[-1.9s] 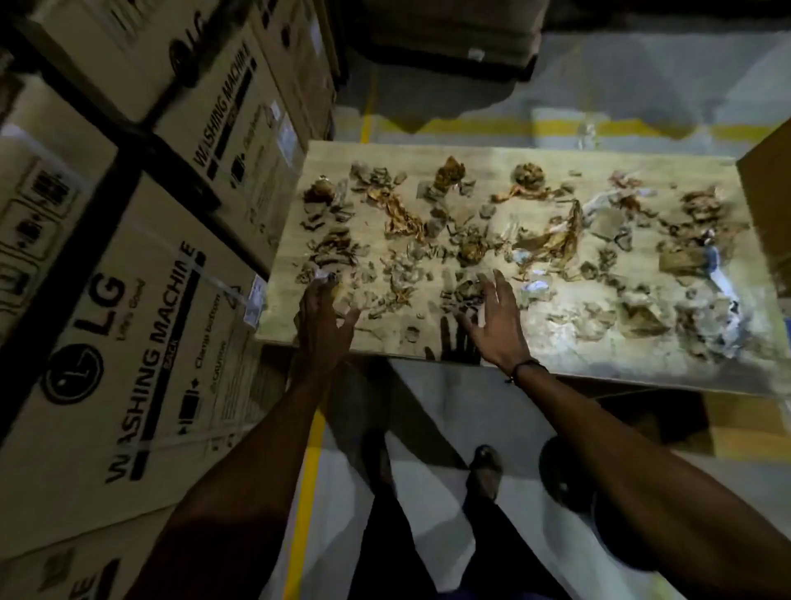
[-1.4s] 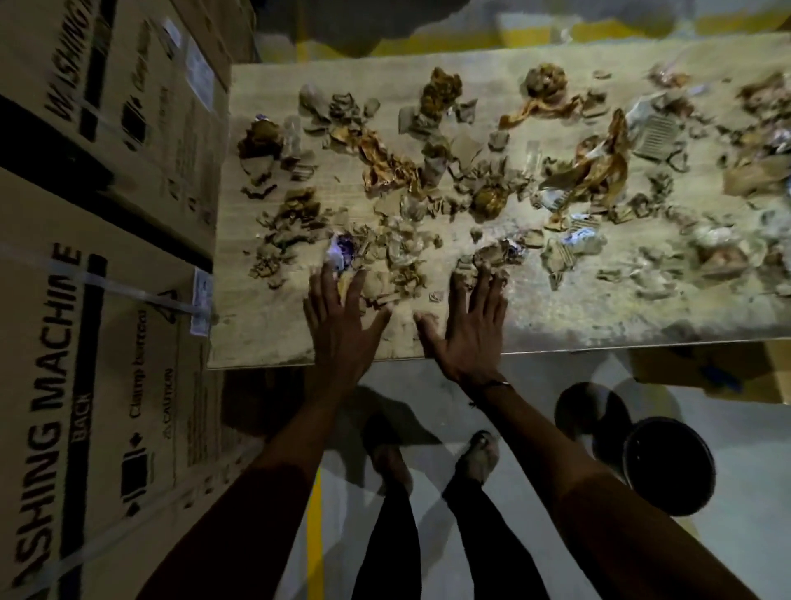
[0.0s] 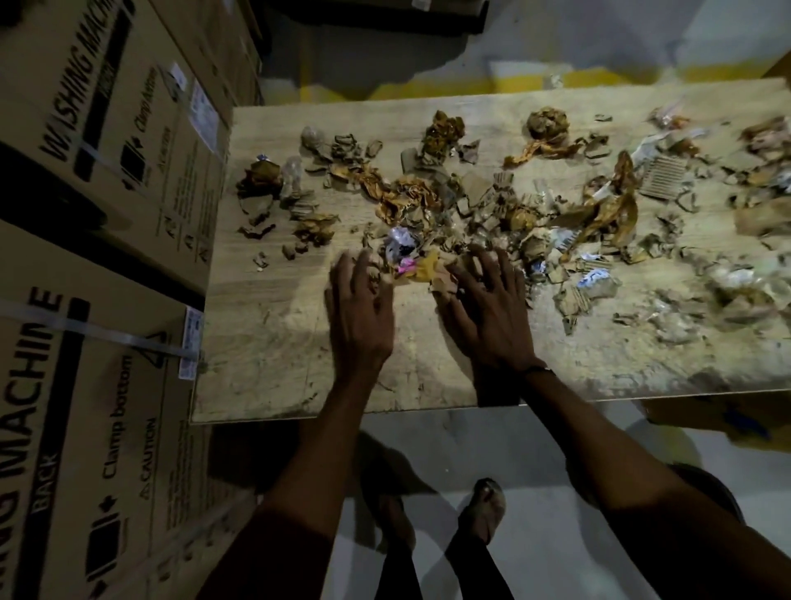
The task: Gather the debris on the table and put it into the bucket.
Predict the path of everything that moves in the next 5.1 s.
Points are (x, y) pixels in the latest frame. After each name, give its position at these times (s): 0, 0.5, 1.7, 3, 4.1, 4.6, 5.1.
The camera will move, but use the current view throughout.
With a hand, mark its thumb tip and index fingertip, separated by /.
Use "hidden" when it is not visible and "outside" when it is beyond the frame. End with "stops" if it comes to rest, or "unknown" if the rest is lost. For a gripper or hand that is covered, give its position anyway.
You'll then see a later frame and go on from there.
pile of cardboard and paper scraps: (470, 216) (458, 227) (471, 210) (508, 211) (543, 204) (525, 203) (516, 198)
left hand: (382, 278)/(363, 254) (381, 298)/(326, 292) (302, 218)/(262, 191) (403, 215)/(385, 191) (481, 244)/(443, 226) (350, 177)/(327, 161) (328, 134)/(320, 126)
right hand: (453, 293)/(454, 264) (474, 313)/(526, 288) (465, 302)/(505, 271) (465, 303)/(508, 268) (547, 262)/(579, 243) (530, 265)/(561, 249) (491, 246)/(522, 230)

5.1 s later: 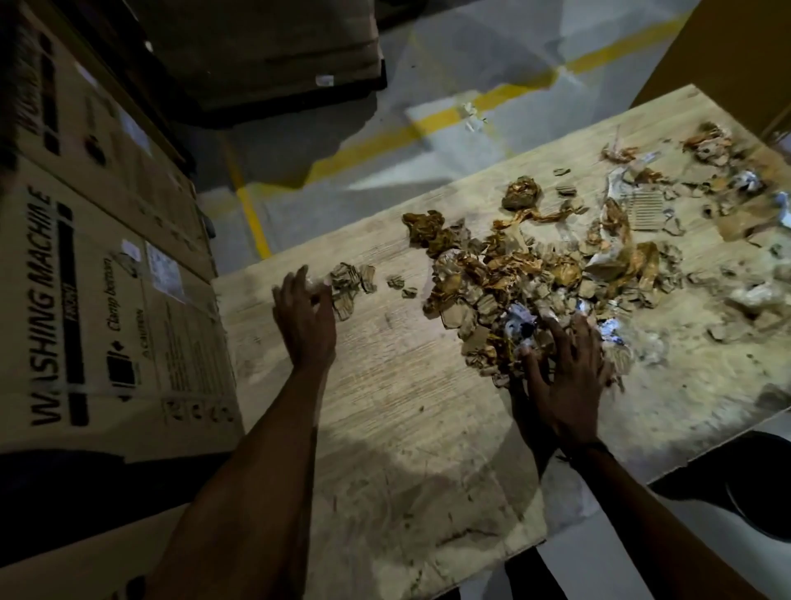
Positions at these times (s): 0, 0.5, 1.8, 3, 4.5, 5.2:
pile of cardboard and paper scraps: (525, 285) (532, 293) (597, 264) (624, 263) (632, 244) (633, 269)
left hand: (322, 284)/(307, 272) (431, 291)/(413, 270) (667, 301)/(651, 267) (752, 290)/(714, 261) (701, 189)/(665, 170) (649, 182)/(607, 178)
right hand: (529, 348)/(548, 318) (602, 349)/(616, 327) (779, 335)/outside (777, 272)/(760, 255) (734, 192)/(722, 170) (695, 202)/(668, 183)

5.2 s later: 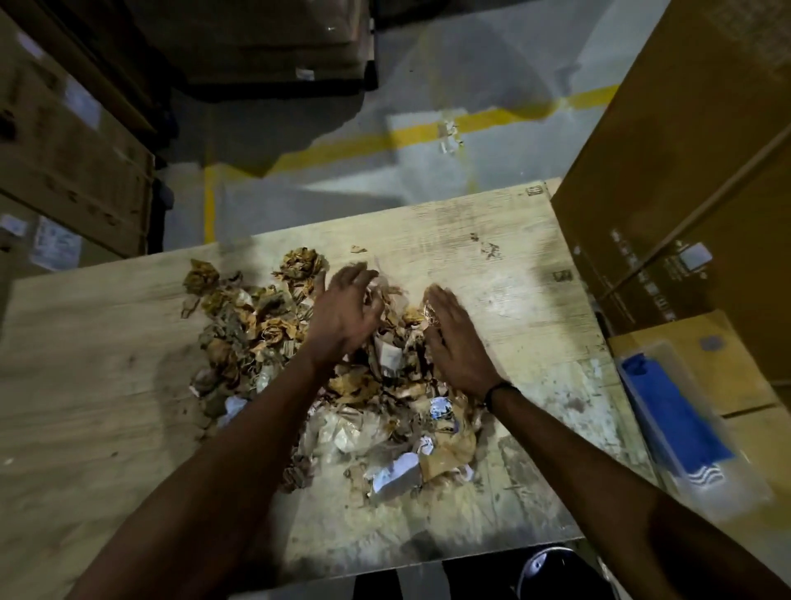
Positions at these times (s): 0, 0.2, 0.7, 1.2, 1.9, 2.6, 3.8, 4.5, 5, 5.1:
pile of cardboard and paper scraps: (340, 377) (352, 374) (352, 378) (352, 389) (357, 382) (354, 368) (339, 346) (335, 348) (337, 326) (335, 322)
left hand: (383, 292)/(372, 273) (353, 275)/(337, 248) (322, 282)/(321, 268) (250, 281)/(248, 267) (230, 304)/(237, 281) (189, 372)/(183, 345) (254, 446)/(238, 421) (249, 470)/(224, 450) (266, 442)/(263, 422) (277, 438)/(275, 423)
right hand: (427, 324)/(428, 293) (436, 304)/(445, 277) (386, 296)/(395, 268) (306, 298)/(307, 276) (323, 288)/(323, 268) (388, 320)/(396, 299) (381, 431)/(414, 399) (353, 459)/(395, 428) (326, 439)/(343, 407) (316, 436)/(327, 406)

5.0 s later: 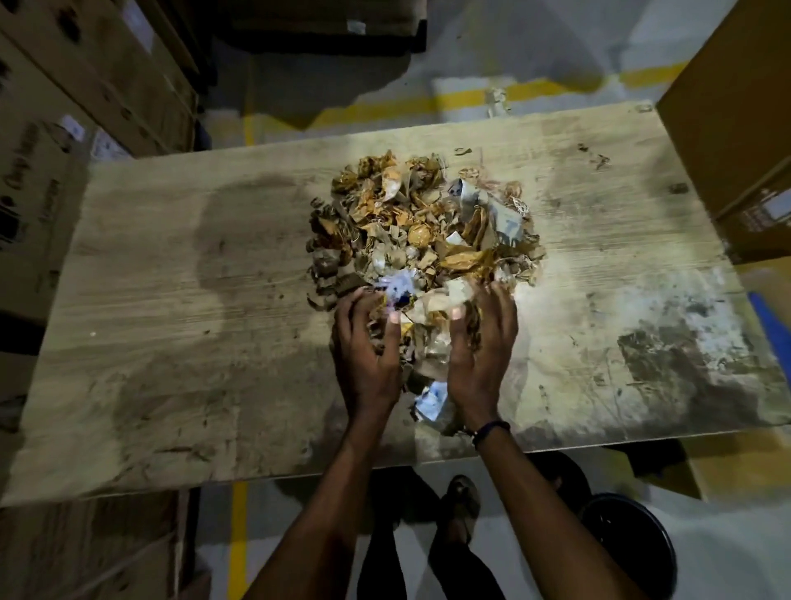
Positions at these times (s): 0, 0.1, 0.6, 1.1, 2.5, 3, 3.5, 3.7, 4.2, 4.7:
pile of cardboard and paper scraps: (420, 241) (418, 237) (409, 227) stops
bunch of yellow, white and bluish scraps: (420, 315) (422, 316) (413, 296) (410, 277) outside outside (658, 554) (629, 532) (592, 533) (592, 533)
left hand: (389, 312)/(381, 297) (399, 310)/(394, 297) (403, 288)/(397, 272) (393, 261)/(387, 245) outside outside (705, 597)/(707, 583) (666, 565)/(665, 552) (646, 561)/(651, 544) outside
right hand: (460, 307)/(470, 282) (447, 305)/(454, 281) (417, 301)/(427, 279) (410, 271)/(423, 248) outside outside outside/(708, 596) (665, 576)/(666, 567) (673, 589)/(675, 578) outside

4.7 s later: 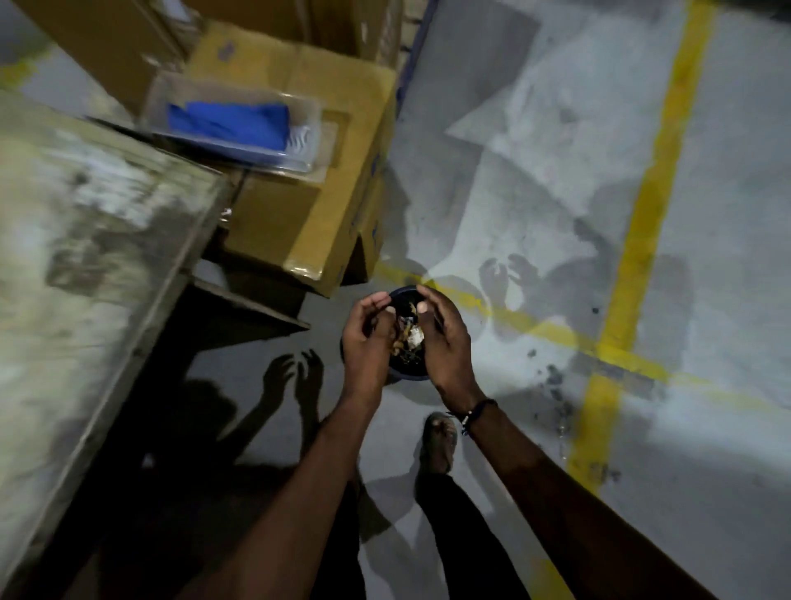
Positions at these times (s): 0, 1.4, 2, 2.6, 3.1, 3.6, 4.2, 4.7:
left hand: (388, 312)/(386, 299) outside outside outside outside outside outside outside
right hand: (420, 307)/(415, 290) outside outside outside outside outside outside outside

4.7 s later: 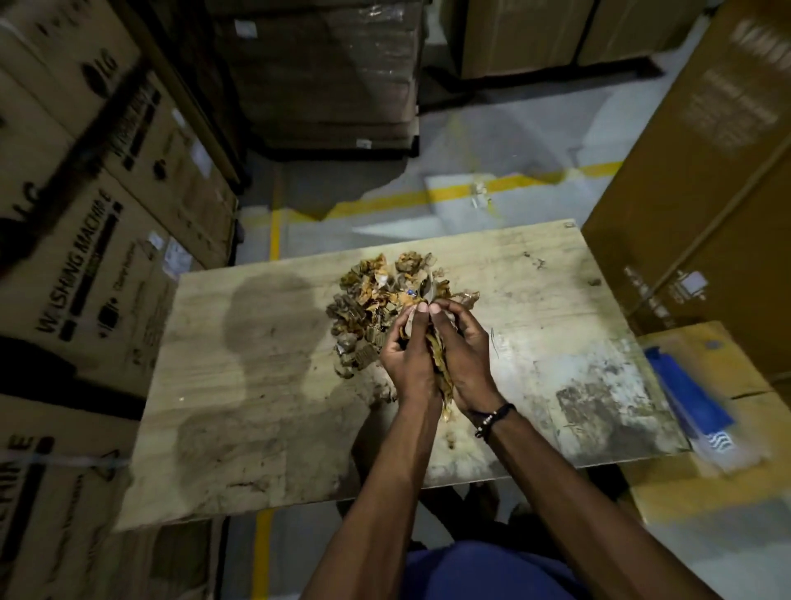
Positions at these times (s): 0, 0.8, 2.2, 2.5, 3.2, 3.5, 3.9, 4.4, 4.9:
bunch of brown tape and paper scraps: (434, 332) (691, 544) outside outside outside outside stops
left hand: (425, 311)/(420, 308) (617, 438)/(622, 431) outside (621, 592)/(622, 588) outside outside outside outside outside
right hand: (432, 309)/(430, 304) (634, 448)/(640, 441) outside outside/(628, 598) outside outside outside outside outside

